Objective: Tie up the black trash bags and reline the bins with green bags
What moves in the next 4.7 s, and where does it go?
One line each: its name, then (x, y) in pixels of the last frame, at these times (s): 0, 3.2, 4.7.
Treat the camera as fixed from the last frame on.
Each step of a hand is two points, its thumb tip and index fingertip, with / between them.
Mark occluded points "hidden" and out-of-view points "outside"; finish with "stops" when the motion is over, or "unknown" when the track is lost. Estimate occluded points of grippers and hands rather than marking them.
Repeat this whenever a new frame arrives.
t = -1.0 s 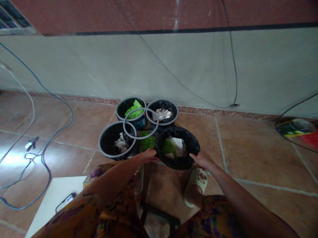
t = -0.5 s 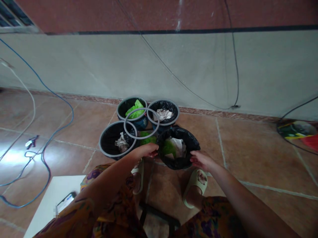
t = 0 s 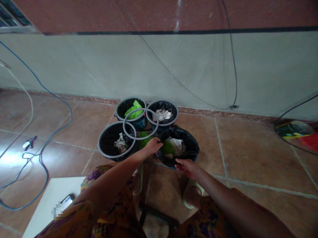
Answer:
left hand: (163, 145)/(163, 144) (159, 136)/(160, 134) (168, 132)/(173, 125)
right hand: (176, 160)/(177, 160) (199, 137)/(197, 137) (176, 131)/(176, 138)

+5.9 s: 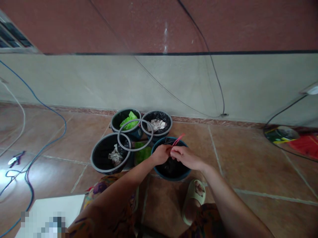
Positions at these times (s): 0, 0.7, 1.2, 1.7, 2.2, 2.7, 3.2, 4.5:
left hand: (172, 151)/(175, 155) (172, 148)/(174, 154) (171, 153)/(175, 156) (172, 151)/(173, 150) (167, 149)/(167, 152) (165, 149)/(164, 154) (166, 144)/(163, 150) (168, 152)/(173, 153)
right hand: (171, 154)/(173, 159) (174, 150)/(174, 155) (177, 152)/(169, 150) (172, 152)/(170, 152) (177, 147)/(177, 152) (185, 143)/(185, 147) (184, 141)/(184, 145) (174, 152)/(170, 152)

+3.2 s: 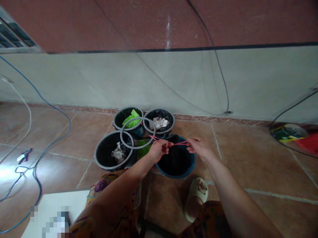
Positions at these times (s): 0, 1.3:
left hand: (168, 142)/(166, 147) (171, 150)/(175, 151)
right hand: (187, 139)/(186, 143) (177, 150)/(173, 150)

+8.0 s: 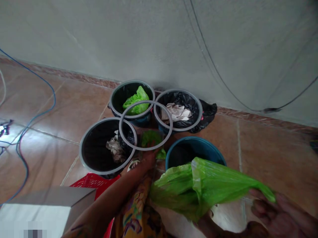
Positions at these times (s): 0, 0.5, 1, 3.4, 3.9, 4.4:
green trash bag: hidden hidden (200, 189) (190, 169) (190, 174) (189, 173)

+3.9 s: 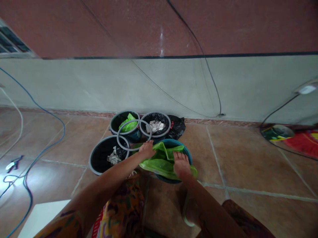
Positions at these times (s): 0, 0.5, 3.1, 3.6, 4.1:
left hand: (154, 151)/(152, 142) (149, 153)/(151, 151) unknown
right hand: (177, 161)/(174, 153) (183, 153)/(180, 154) (191, 167)/(192, 169) (188, 175)/(191, 179) (183, 180)/(185, 184)

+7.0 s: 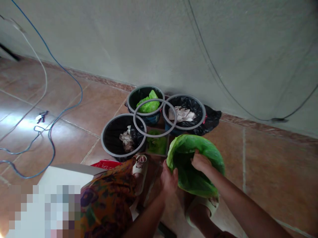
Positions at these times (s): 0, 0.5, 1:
left hand: (176, 169)/(168, 160) (172, 162)/(164, 158) (154, 132)/(155, 134)
right hand: (192, 160)/(195, 152) (190, 160)/(189, 157) (187, 162)/(182, 160)

